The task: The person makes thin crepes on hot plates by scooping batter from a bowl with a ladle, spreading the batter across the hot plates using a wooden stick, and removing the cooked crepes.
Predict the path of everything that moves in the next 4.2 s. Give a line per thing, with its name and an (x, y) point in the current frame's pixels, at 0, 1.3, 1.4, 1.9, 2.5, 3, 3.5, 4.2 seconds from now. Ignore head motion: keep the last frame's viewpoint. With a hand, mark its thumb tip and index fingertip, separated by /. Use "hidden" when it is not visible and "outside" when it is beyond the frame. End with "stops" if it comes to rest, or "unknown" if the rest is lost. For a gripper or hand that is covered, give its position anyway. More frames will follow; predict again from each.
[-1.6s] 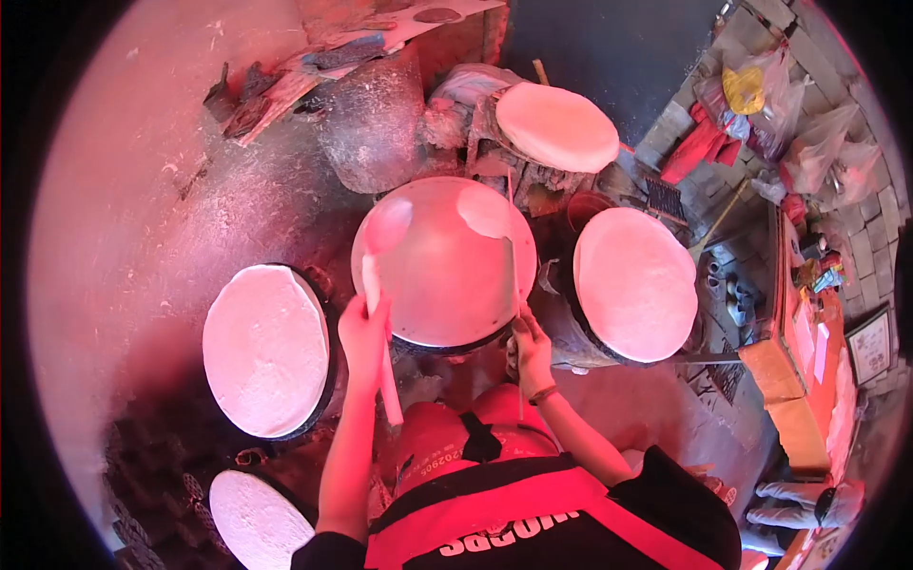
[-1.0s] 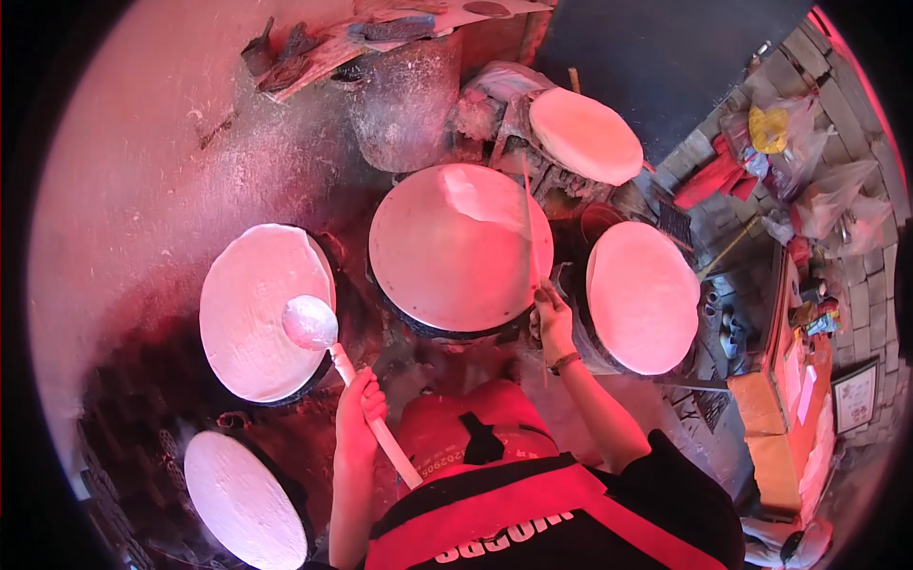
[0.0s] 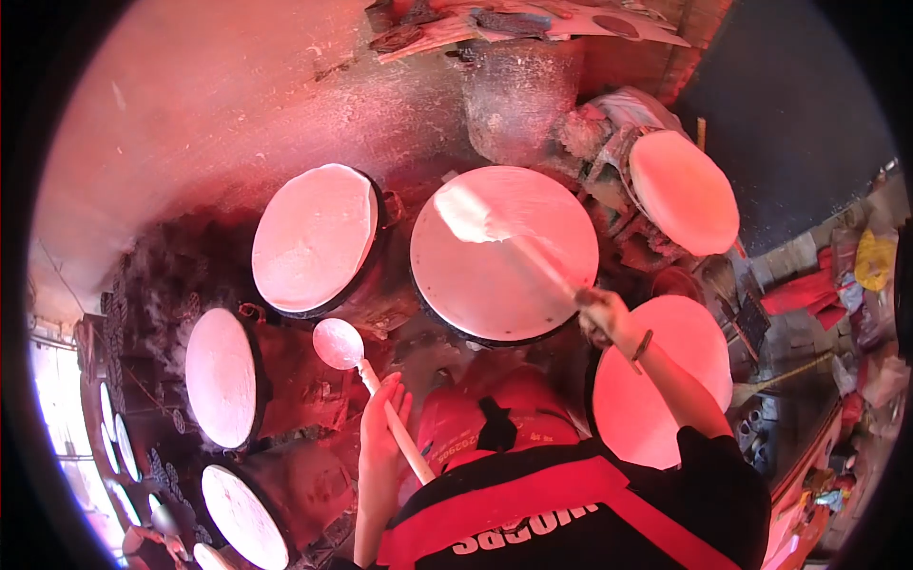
metal ladle with wooden handle: (372, 383) (391, 392) (388, 382) (304, 408) (284, 433) (321, 437) (363, 434) (416, 426)
long flat wooden stick: (562, 284) (571, 311) (570, 306) (430, 314) (419, 340) (423, 349) (471, 365) (578, 316)
left hand: (389, 383)/(392, 375) (412, 400)/(412, 390) (406, 394)/(408, 383) (318, 422)/(324, 412) (295, 442)/(301, 432) (334, 447)/(340, 436) (379, 445)/(385, 433) (436, 438)/(439, 426)
right hand: (577, 294)/(571, 290) (594, 342)/(580, 332) (578, 335)/(572, 322) (431, 348)/(422, 347) (409, 360)/(415, 347) (433, 376)/(432, 370) (493, 404)/(488, 392) (578, 337)/(571, 331)

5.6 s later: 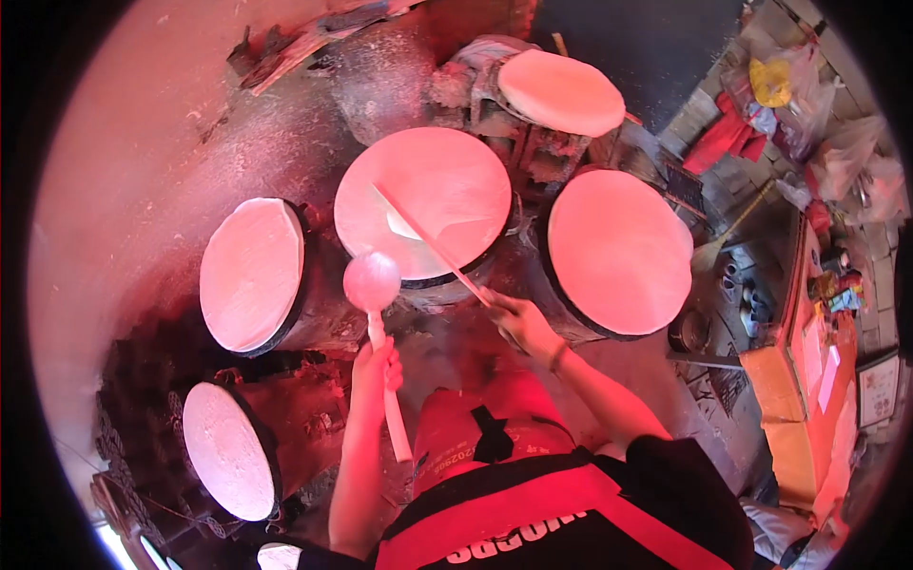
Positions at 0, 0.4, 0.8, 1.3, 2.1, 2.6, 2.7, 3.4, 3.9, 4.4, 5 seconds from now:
metal ladle with wooden handle: (377, 338) (407, 278) (357, 306) (364, 418) (503, 374) (524, 300) (519, 281) (410, 224) (522, 416) (622, 557) (619, 569)
long flat wooden stick: (449, 264) (443, 291) (452, 279) (454, 294) (637, 155) (691, 83) (700, 65) (503, 108) (437, 256) (583, 556) outside
thin round crepe: (619, 252) (619, 252) (619, 252) (619, 252) (606, 256) (638, 187) (647, 149) (561, 87) stops
left hand: (389, 340)/(389, 340) (411, 271)/(408, 271) (363, 304)/(367, 306) (371, 412)/(370, 414) (501, 377)/(510, 365) (526, 303)/(532, 296) (522, 285)/(527, 279) (418, 226)/(421, 225) (528, 415)/(528, 404) (619, 555)/(621, 553) outside/(618, 569)
right hand: (492, 310)/(483, 296) (465, 321)/(460, 312) (472, 318)/(470, 303) (486, 356)/(488, 332) (668, 192)/(668, 194) (700, 115)/(694, 113) (702, 88)/(699, 86) (551, 114)/(547, 103) (540, 297)/(541, 290) (606, 524)/(589, 525) outside

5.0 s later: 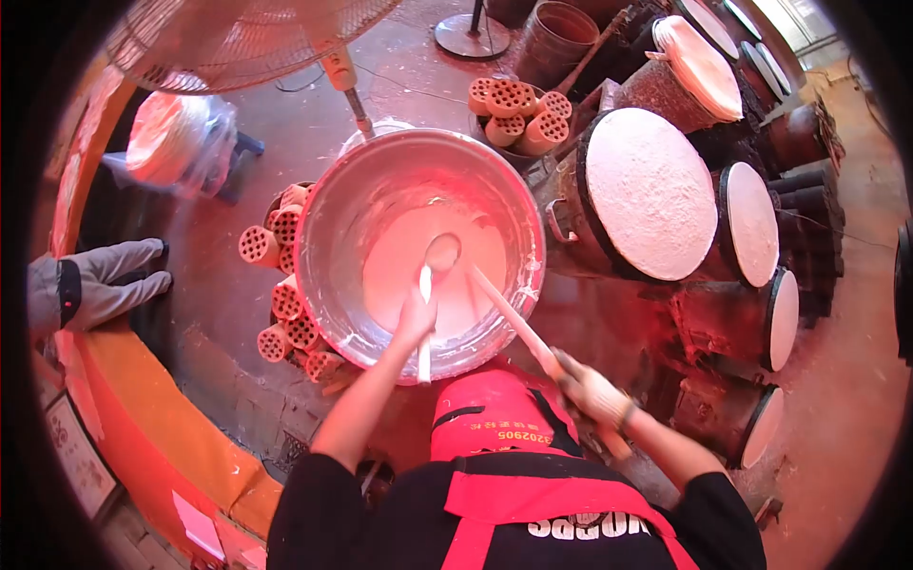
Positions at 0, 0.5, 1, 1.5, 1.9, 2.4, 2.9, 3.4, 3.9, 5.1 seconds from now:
metal ladle with wooden handle: (425, 294) (461, 300) (447, 406) (197, 488) (346, 445) outside outside outside outside (645, 532)
long flat wooden stick: (539, 349) (541, 355) (538, 409) (586, 434) (553, 467) outside outside outside outside outside
left hand: (429, 297)/(424, 292) (470, 304)/(467, 303) (455, 393)/(457, 399) (248, 491)/(240, 480) (371, 441)/(340, 450) outside outside outside outside (632, 539)/(631, 537)
right hand: (560, 373)/(554, 350) (560, 390)/(560, 361) (585, 456)/(585, 434) (601, 480)/(618, 490) (550, 528)/(569, 528) outside outside outside outside outside

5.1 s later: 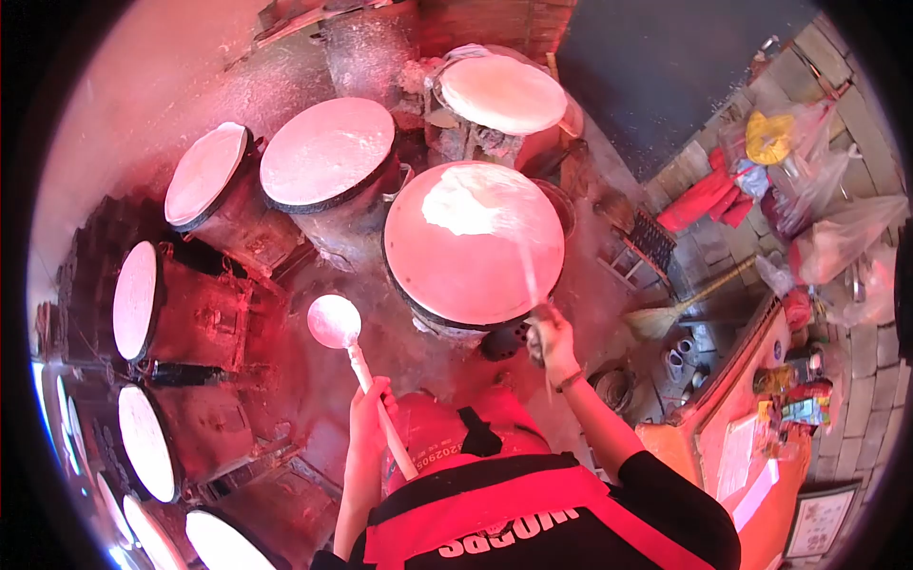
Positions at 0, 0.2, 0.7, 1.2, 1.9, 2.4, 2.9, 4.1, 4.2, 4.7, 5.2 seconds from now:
metal ladle with wooden handle: (362, 370) (373, 379) (401, 390) (408, 406) (415, 417) (348, 427) (284, 485) (372, 434) (382, 429) (438, 414) (441, 399)
long flat wooden stick: (532, 285) (512, 258) (536, 247) (521, 228) (565, 275) (508, 311) (379, 293) (478, 345) (525, 328) (553, 262) (541, 310)
left hand: (383, 381)/(384, 380) (394, 384)/(395, 383) (423, 392)/(420, 387) (432, 404)/(427, 399) (437, 422)/(432, 416) (367, 443)/(367, 432) (304, 496)/(303, 487) (390, 447)/(389, 434) (403, 442)/(400, 429) (459, 424)/(456, 416) (451, 408)/(455, 407)
right hand: (538, 305)/(532, 301) (521, 277)/(516, 272) (545, 255)/(537, 247) (538, 246)/(528, 243) (592, 289)/(576, 283) (501, 367)/(494, 351) (370, 305)/(378, 291) (506, 370)/(495, 361) (538, 358)/(528, 346) (571, 297)/(563, 281) (540, 321)/(532, 312)

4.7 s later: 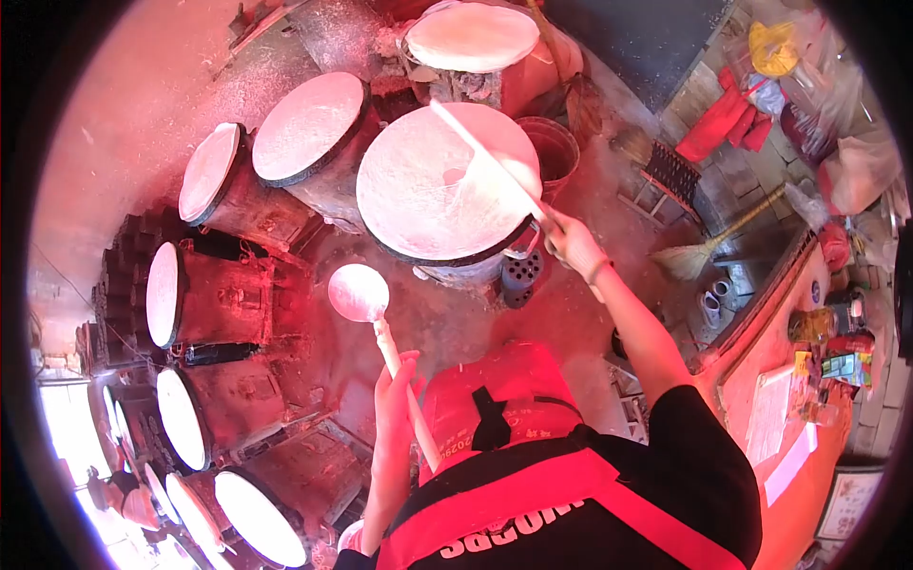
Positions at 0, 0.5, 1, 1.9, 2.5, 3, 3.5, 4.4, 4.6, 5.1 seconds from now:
metal ladle with wooden handle: (389, 351) (386, 334) (385, 333) (359, 255) (266, 340) (189, 316) (154, 282) (168, 173) (165, 161) (161, 152)
long flat wooden stick: (516, 187) (508, 238) (520, 230) (488, 265) (410, 292) (216, 233) (169, 228) outside (526, 48) (436, 24)
thin round crepe with curled edge: (208, 171) (208, 171) (208, 171) (208, 171) (208, 171) (208, 171) (204, 172) outside (468, 33) (458, 34)
left hand: (409, 360)/(412, 353) (395, 342)/(403, 342) (395, 346)/(397, 347) (366, 250)/(372, 255) (270, 334)/(274, 336) (192, 314)/(193, 318) (155, 281)/(157, 277) (159, 177)/(167, 168) (157, 166)/(164, 157) (156, 156)/(166, 151)
right hand: (540, 222)/(533, 207) (504, 250)/(500, 242) (520, 226)/(517, 220) (488, 265)/(482, 261) (423, 343)/(435, 322) (232, 236)/(234, 230) (186, 209)/(187, 201) outside (512, 47)/(508, 52) (418, 45)/(422, 51)

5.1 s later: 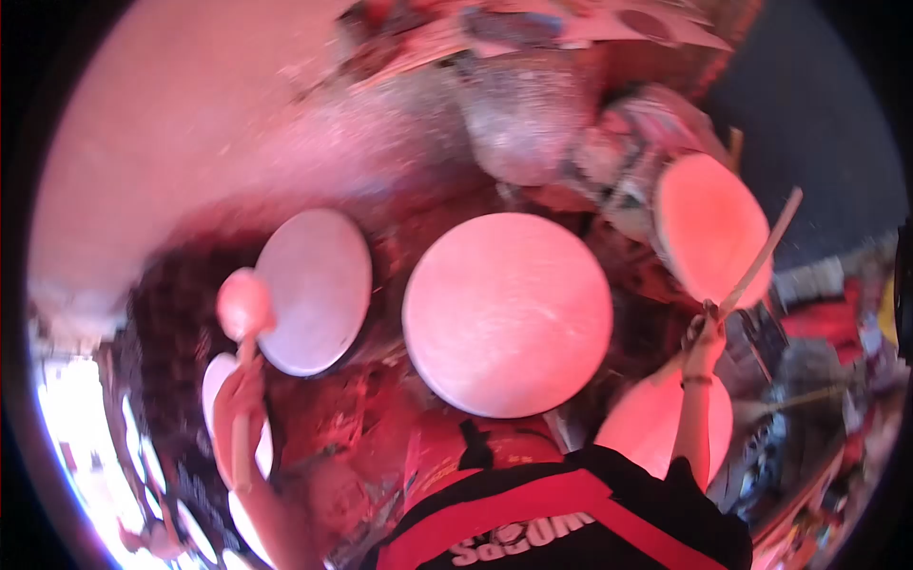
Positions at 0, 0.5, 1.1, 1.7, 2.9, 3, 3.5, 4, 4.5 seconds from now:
metal ladle with wooden handle: (244, 363) (294, 292) (230, 326) (234, 418) (261, 436) (262, 437) (274, 452) (272, 451) (269, 472)
long flat wooden stick: (742, 285) (398, 295) (311, 307) (298, 321) (292, 323) (294, 325) (304, 311) (329, 335) (343, 393)
left hand: (239, 378)/(254, 359) (295, 290)/(296, 288) (232, 323)/(233, 322) (243, 420)/(246, 428) (270, 435)/(272, 429) (271, 436)/(273, 429) (286, 450)/(288, 444) (284, 450)/(287, 443) (281, 480)/(284, 471)
right hand: (713, 305)/(706, 302) (415, 363)/(422, 342) (311, 325)/(319, 303) (293, 330)/(303, 313) (311, 332)/(310, 321) (328, 334)/(323, 324) (337, 299)/(331, 293) (371, 338)/(367, 328) (370, 434)/(368, 418)

